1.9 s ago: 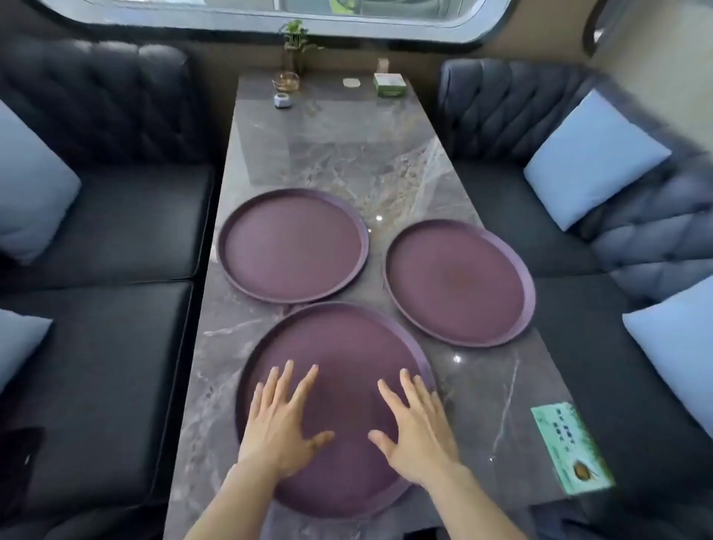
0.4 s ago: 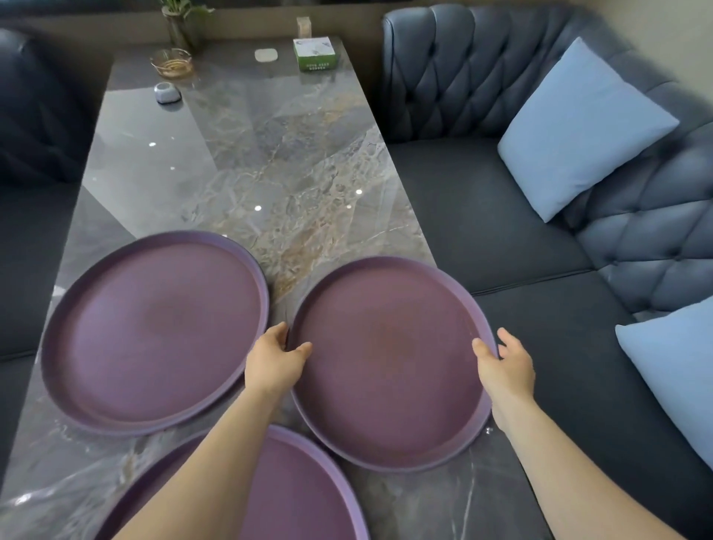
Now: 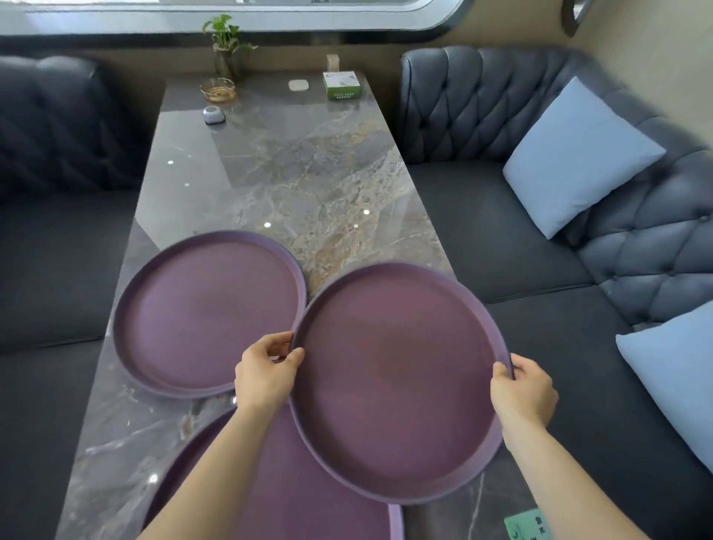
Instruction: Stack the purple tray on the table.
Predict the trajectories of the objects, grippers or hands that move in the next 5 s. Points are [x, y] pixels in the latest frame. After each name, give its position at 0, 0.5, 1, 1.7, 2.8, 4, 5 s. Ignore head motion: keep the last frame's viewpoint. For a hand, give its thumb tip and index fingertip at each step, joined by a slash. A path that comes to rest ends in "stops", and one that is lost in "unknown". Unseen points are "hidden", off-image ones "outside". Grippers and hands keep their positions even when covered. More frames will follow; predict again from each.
round purple tray: [400, 381] [275, 539] outside outside [266, 459] hidden hidden
round purple tray: [209, 313] [209, 313] [209, 313] [209, 313] [213, 313] [271, 498] outside
left hand: [300, 349]/[293, 337] [158, 513]/[152, 500] [138, 534]/[140, 514] [145, 528]/[140, 515] [122, 305]/[83, 318] [129, 488]/[125, 481] [138, 525]/[145, 504]
right hand: [503, 365]/[510, 358] [407, 503]/[405, 487] [398, 528]/[398, 512] [401, 526]/[399, 516] [267, 272]/[299, 258] [393, 469]/[393, 448] [402, 508]/[406, 476]

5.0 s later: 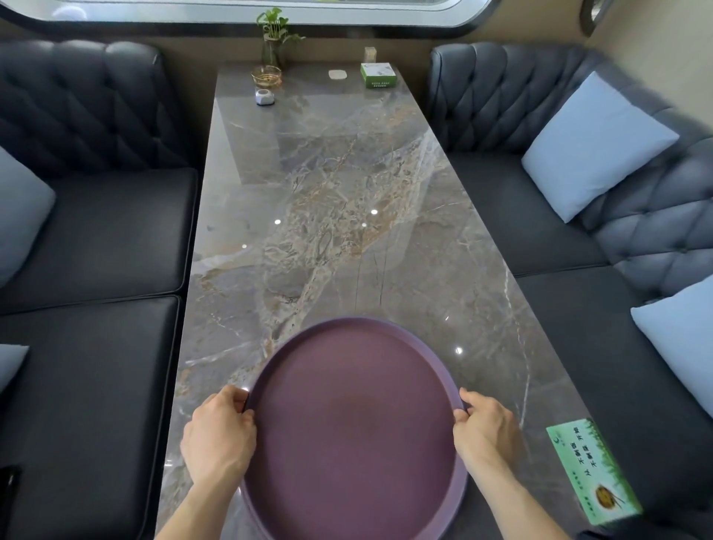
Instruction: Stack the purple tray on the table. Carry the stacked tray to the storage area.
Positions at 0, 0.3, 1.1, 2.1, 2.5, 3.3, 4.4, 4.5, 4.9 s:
round purple tray: [354, 436] [353, 437] [353, 440] [299, 237] outside hidden hidden hidden hidden
left hand: [246, 411]/[249, 397] [244, 413]/[246, 396] [245, 415]/[244, 403] [124, 207]/[66, 146] outside outside unknown
right hand: [463, 409]/[464, 386] [465, 407]/[462, 389] [458, 411]/[466, 395] [473, 153]/[490, 177] outside unknown

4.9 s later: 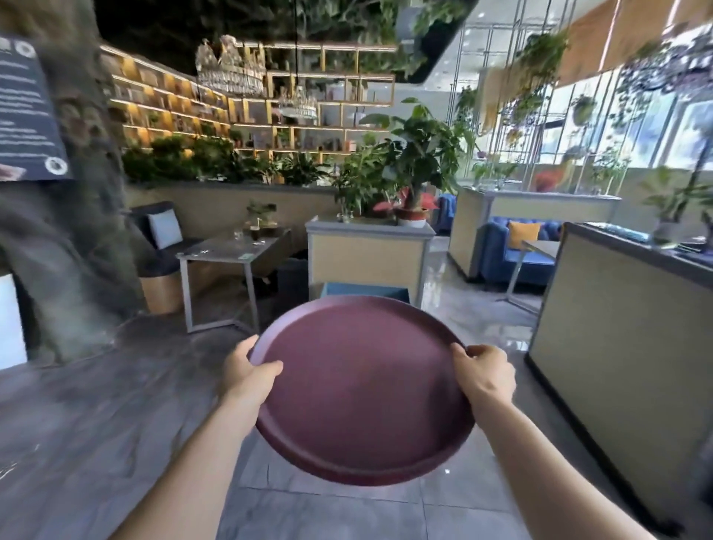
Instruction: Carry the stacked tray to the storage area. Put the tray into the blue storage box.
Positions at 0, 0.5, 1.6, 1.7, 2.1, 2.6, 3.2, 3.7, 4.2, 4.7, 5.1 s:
round purple tray: [363, 387] [382, 346] [366, 276] [368, 273] [374, 275] [371, 292] [368, 307] stops
left hand: [279, 363]/[260, 336] [320, 325]/[302, 304] [335, 265]/[327, 256] [338, 263]/[330, 254] [349, 269]/[339, 267] [348, 288]/[342, 287] [346, 303]/[337, 303] stops
right hand: [458, 345]/[459, 353] [456, 318]/[459, 324] [405, 265]/[409, 269] [405, 263]/[409, 268] [405, 267]/[409, 270] [398, 287]/[403, 288] [398, 304]/[398, 305] stops

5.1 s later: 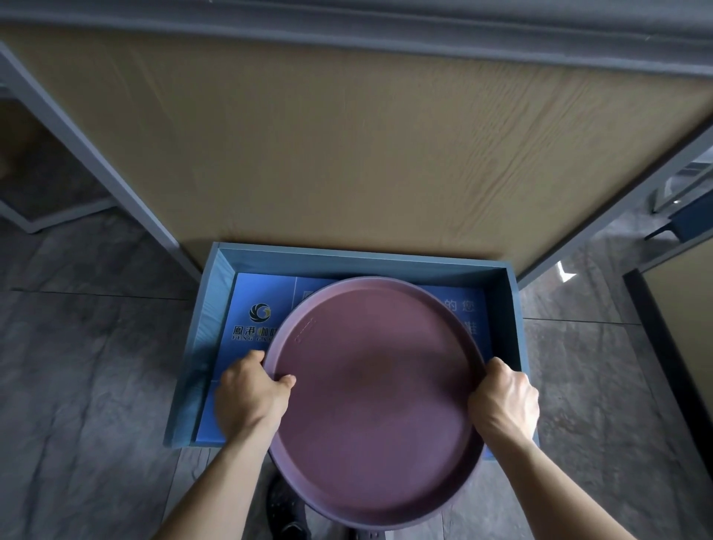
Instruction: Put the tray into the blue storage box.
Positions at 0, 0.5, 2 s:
left hand: [294, 374]/[268, 367] [295, 372]/[270, 371] [347, 439]/[304, 343]
right hand: [501, 390]/[491, 385] [500, 389]/[491, 383] [400, 404]/[447, 351]

